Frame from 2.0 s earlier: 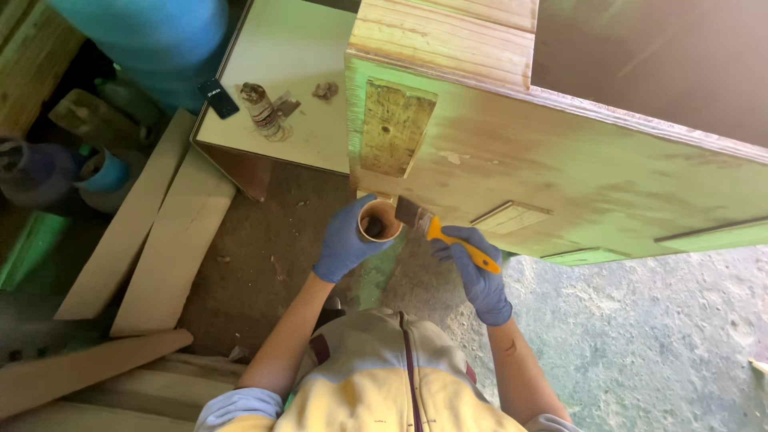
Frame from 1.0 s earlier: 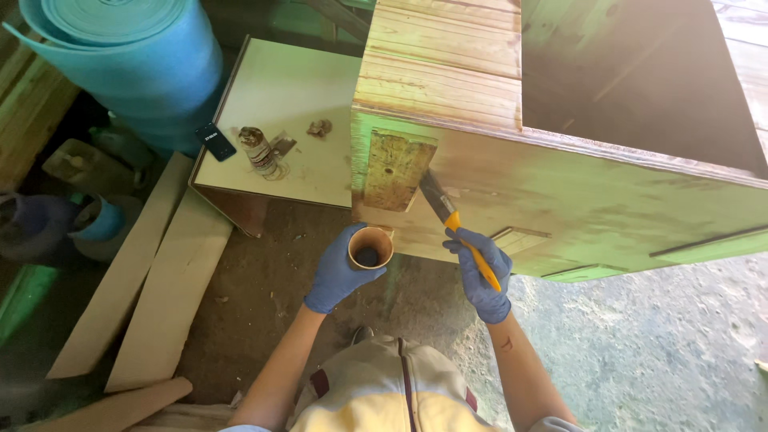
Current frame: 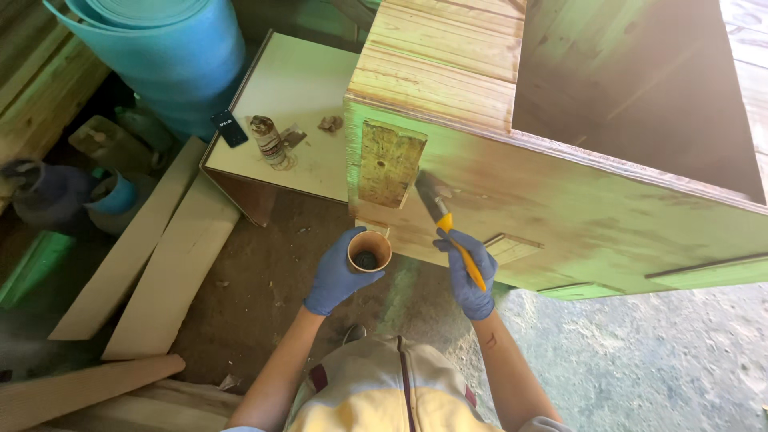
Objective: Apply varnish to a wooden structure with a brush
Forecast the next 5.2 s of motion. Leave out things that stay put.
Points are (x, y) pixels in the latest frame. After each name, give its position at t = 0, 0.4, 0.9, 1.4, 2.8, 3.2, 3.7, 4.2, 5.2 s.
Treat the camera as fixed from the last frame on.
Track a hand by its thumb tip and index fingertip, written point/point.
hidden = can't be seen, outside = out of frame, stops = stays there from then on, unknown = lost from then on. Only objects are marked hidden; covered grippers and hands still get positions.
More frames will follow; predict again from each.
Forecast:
paper cup of varnish: (368, 252) (370, 258) (368, 263) (375, 265) (378, 275) (389, 289) (385, 292) (377, 292) (469, 306)
yellow-handled paintbrush: (448, 227) (435, 231) (439, 229) (420, 244) (422, 288) (407, 292) (406, 299) (399, 299) (512, 322)
left hand: (387, 275)/(369, 234) (387, 276)/(366, 241) (387, 280)/(365, 243) (392, 282)/(369, 246) (402, 285)/(383, 247) (398, 304)/(393, 267) (393, 300)/(387, 273) (384, 302)/(377, 272) (483, 325)/(465, 284)
right hand: (447, 249)/(444, 233) (437, 251)/(434, 236) (441, 249)/(439, 236) (424, 258)/(420, 245) (434, 286)/(432, 284) (407, 288)/(406, 292) (405, 292)/(407, 297) (399, 293)/(399, 298) (521, 326)/(514, 325)

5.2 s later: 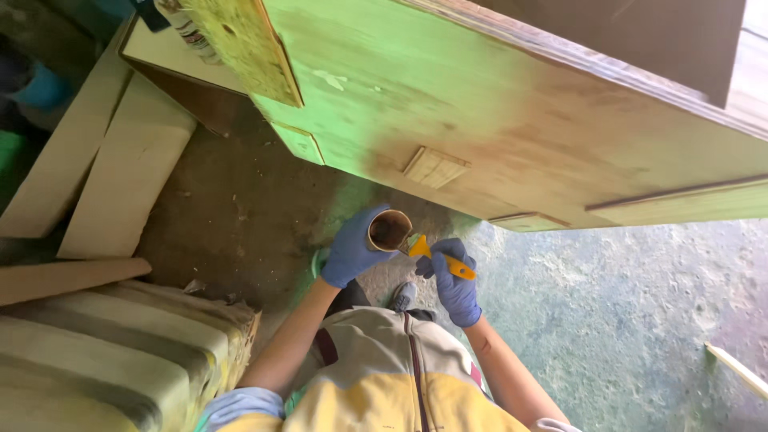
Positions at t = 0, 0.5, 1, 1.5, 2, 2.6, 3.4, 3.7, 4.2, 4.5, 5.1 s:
paper cup of varnish: (389, 230) (367, 220) (305, 167) (296, 167) (280, 138) (256, 138) (282, 144) (277, 144) (265, 149) (283, 166) (294, 197)
yellow-handled paintbrush: (425, 250) (411, 240) (370, 165) (354, 100) (369, 97) (325, 78) (343, 102) (386, 120) (357, 102) (384, 165) (328, 198)
left hand: (402, 251)/(387, 207) (382, 239)/(370, 200) (330, 196)/(306, 134) (323, 193)/(292, 129) (300, 167)/(275, 99) (282, 168)/(252, 101) (307, 175)/(284, 110) (302, 172)/(277, 111) (292, 176)/(265, 116) (301, 189)/(275, 136) (312, 211)/(294, 169)
right hand: (432, 254)/(428, 253) (420, 246)/(414, 242) (373, 191)/(372, 172) (356, 131)/(358, 117) (360, 127)/(365, 115) (317, 111)/(322, 98) (331, 132)/(338, 114) (374, 140)/(382, 131) (349, 127)/(351, 111) (412, 170)/(408, 168) (325, 188)/(334, 192)

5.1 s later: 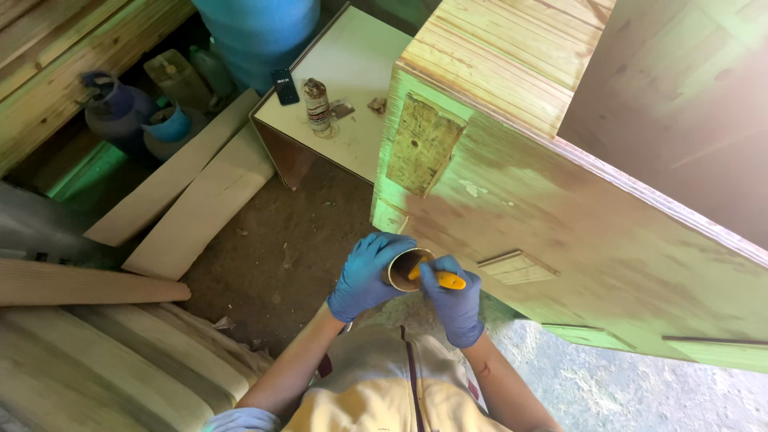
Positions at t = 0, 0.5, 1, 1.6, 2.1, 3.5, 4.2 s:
paper cup of varnish: (409, 270) (404, 260) (377, 225) (343, 208) (347, 191) (333, 193) (333, 192)
yellow-handled paintbrush: (426, 275) (433, 265) (454, 217) (404, 167) (438, 183) (403, 157) (467, 198)
left hand: (420, 285)/(416, 246) (412, 276)/(409, 238) (392, 239)/(377, 223) (355, 225)/(349, 200) (362, 215)/(349, 176) (346, 215)/(334, 166) (339, 217)/(342, 166)
right hand: (426, 265)/(433, 271) (439, 253)/(441, 264) (450, 233)/(464, 227) (404, 183)/(406, 202) (420, 192)/(427, 198) (388, 164)/(400, 172) (456, 196)/(457, 208)

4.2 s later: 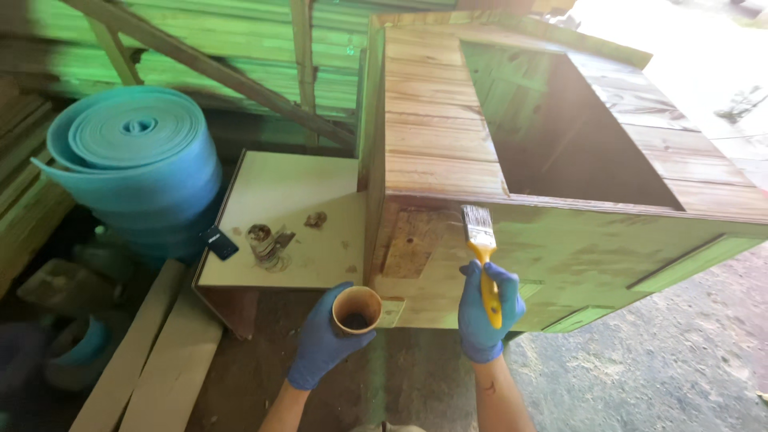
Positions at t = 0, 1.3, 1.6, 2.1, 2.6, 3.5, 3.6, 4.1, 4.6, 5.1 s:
paper cup of varnish: (356, 311) (334, 318) (335, 320) (328, 322) (333, 321) (342, 330) (349, 332) (378, 364) (387, 369) (419, 349)
yellow-handled paintbrush: (484, 259) (398, 276) (391, 306) (408, 263) (409, 260) (408, 319) (426, 326) (401, 368) (403, 374) (449, 356)
left hand: (373, 330)/(352, 285) (354, 337)/(331, 295) (350, 347)/(338, 307) (347, 350)/(333, 317) (352, 350)/(338, 308) (351, 357)/(341, 310) (350, 364)/(346, 324) (385, 389)/(382, 337) (396, 387)/(394, 342) (425, 375)/(423, 326)
right hand: (473, 261)/(482, 270) (397, 292)/(391, 287) (391, 317)/(388, 313) (401, 271)/(401, 273) (403, 275)/(407, 274) (407, 326)/(411, 328) (440, 328)/(442, 329) (403, 361)/(405, 365) (400, 365)/(404, 370) (457, 350)/(453, 352)

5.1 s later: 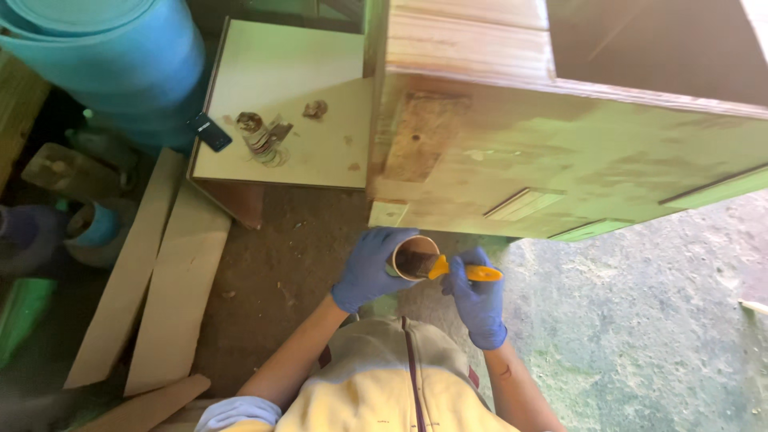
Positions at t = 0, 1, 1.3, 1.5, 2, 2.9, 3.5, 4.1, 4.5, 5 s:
paper cup of varnish: (415, 258) (454, 218) (464, 222) (465, 218) (471, 213) (458, 220) (450, 237) (451, 253) (457, 254) (463, 236)
yellow-handled paintbrush: (445, 268) (573, 183) (603, 199) (555, 182) (666, 189) (676, 182) (564, 245) (471, 257) (474, 258) (523, 255)
left hand: (419, 283)/(421, 236) (475, 244)/(448, 192) (479, 248)/(460, 201) (484, 238)/(465, 195) (482, 239)/(471, 186) (467, 246)/(460, 197) (458, 263)/(448, 211) (455, 266)/(457, 232) (462, 266)/(465, 233) (473, 259)/(463, 213)
right hand: (455, 262)/(450, 264) (568, 203)/(575, 192) (597, 216)/(603, 207) (561, 208)/(563, 191) (663, 207)/(669, 197) (672, 200)/(676, 187) (578, 242)/(582, 237) (461, 254)/(467, 251) (464, 252)/(469, 254) (536, 249)/(529, 247)

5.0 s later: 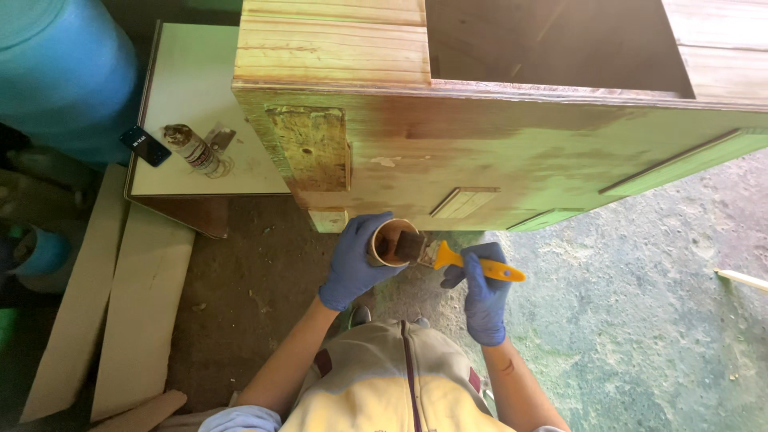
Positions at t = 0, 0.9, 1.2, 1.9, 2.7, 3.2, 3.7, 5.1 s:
paper cup of varnish: (394, 242) (357, 230) (346, 232) (327, 235) (344, 238) (345, 237) (349, 240) (369, 258)
yellow-handled paintbrush: (455, 258) (482, 194) (464, 211) (494, 201) (445, 186) (479, 207) (455, 185) (420, 215)
left hand: (407, 266)/(390, 218) (359, 241)/(348, 202) (349, 251)/(331, 207) (328, 235)/(317, 214) (344, 257)/(344, 218) (359, 259)/(341, 209) (355, 266)/(333, 210) (387, 271)/(358, 238)
right hand: (466, 251)/(462, 249) (478, 210)/(483, 203) (469, 225)/(477, 219) (486, 217)/(495, 210) (443, 208)/(446, 196) (484, 227)/(488, 216) (450, 208)/(455, 195) (431, 232)/(433, 223)

